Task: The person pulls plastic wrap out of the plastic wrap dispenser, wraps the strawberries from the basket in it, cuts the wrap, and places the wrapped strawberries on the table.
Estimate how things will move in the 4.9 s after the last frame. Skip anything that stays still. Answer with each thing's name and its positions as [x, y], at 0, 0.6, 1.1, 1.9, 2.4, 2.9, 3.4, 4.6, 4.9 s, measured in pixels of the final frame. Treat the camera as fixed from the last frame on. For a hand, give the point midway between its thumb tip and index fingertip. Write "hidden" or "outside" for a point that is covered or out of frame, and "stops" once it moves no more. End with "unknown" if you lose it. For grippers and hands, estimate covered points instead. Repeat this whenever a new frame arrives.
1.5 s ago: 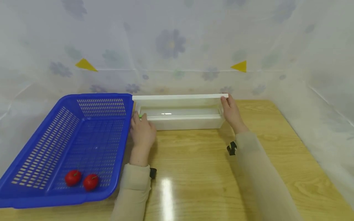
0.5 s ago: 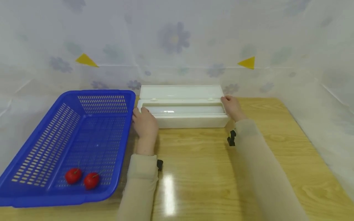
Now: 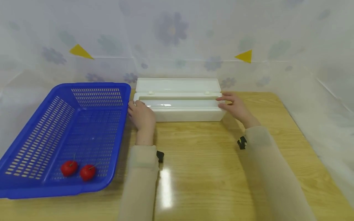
clear plastic wrap sheet: hidden hidden [182, 106] [180, 104] [181, 103] [183, 102] [185, 102] [188, 117] [190, 124]
left hand: [144, 105] [145, 103] [145, 105] [142, 101] [143, 99] [139, 94] [135, 93] [130, 116] [133, 124]
right hand: [220, 102] [222, 101] [223, 99] [222, 99] [227, 95] [234, 90] [244, 88] [265, 115] [267, 124]

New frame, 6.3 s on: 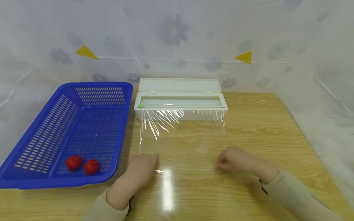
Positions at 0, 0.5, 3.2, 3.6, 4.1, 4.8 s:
red strawberry: [74, 163] [74, 163] [84, 118] [175, 148] [184, 151] [185, 151]
left hand: [154, 166] [152, 170] [95, 121] [176, 149] [188, 152] [176, 158]
right hand: [221, 169] [223, 174] stops

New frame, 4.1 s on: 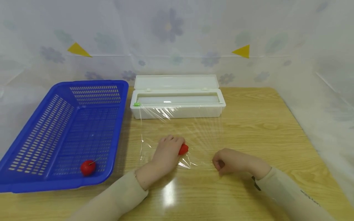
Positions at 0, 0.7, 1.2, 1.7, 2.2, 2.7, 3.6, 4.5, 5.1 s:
clear plastic wrap sheet: [181, 136] [181, 137] [180, 133] [179, 132] [179, 131] [180, 130] [179, 129] stops
left hand: [186, 149] [174, 156] [162, 162] [160, 160] [165, 147] [165, 141] [170, 138] [178, 144] [173, 142]
right hand: [222, 172] [222, 173] [219, 164] [217, 155] [215, 147] [213, 142] [211, 140] [188, 145] [188, 143]

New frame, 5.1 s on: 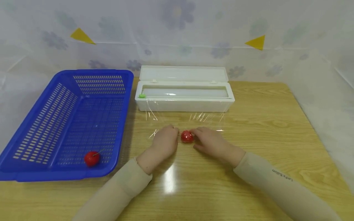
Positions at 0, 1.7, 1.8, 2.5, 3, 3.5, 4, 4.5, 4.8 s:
clear plastic wrap sheet: [186, 122] [185, 118] [185, 118] [186, 114] [187, 114] [188, 113] [187, 114] stops
red strawberry: [187, 137] [185, 125] [186, 125] [187, 122] [187, 119] [188, 117] [187, 119] stops
left hand: [178, 137] [179, 128] [179, 128] [179, 120] [178, 121] [181, 115] [179, 121] stops
right hand: [194, 139] [200, 122] [193, 126] [189, 123] [196, 119] [202, 119] [200, 122] [199, 123] [216, 110]

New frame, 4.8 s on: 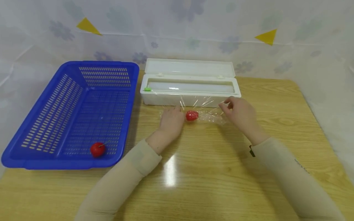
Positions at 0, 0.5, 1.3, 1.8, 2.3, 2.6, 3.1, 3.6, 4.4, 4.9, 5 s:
clear plastic wrap sheet: [192, 111] [193, 112] [190, 111] [180, 108] [169, 109] [169, 110] [180, 110] [186, 110] stops
left hand: [184, 118] [164, 104] [149, 101] [149, 96] [150, 97] [149, 98] [151, 97] [149, 98] stops
right hand: [222, 106] [230, 108] [220, 105] [177, 91] [151, 89] [152, 89] [173, 90] [223, 92] [239, 93] [210, 105] [209, 107]

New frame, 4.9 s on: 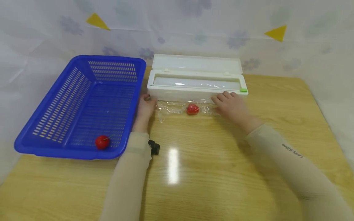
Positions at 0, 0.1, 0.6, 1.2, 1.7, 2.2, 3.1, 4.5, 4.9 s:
clear plastic wrap sheet: [190, 107] [189, 108] [188, 111] [192, 111] [191, 113] [197, 101] [201, 96] [207, 100] [208, 100]
red strawberry: [192, 109] [193, 109] [194, 110] [193, 111] [192, 113] [199, 101] [203, 97] [208, 100] [208, 100]
left hand: [154, 96] [155, 97] [166, 107] [191, 109] [187, 111] [195, 101] [204, 93] [206, 93] [208, 95]
right hand: [215, 103] [214, 105] [207, 111] [199, 107] [195, 114] [203, 104] [207, 101] [209, 96] [211, 96]

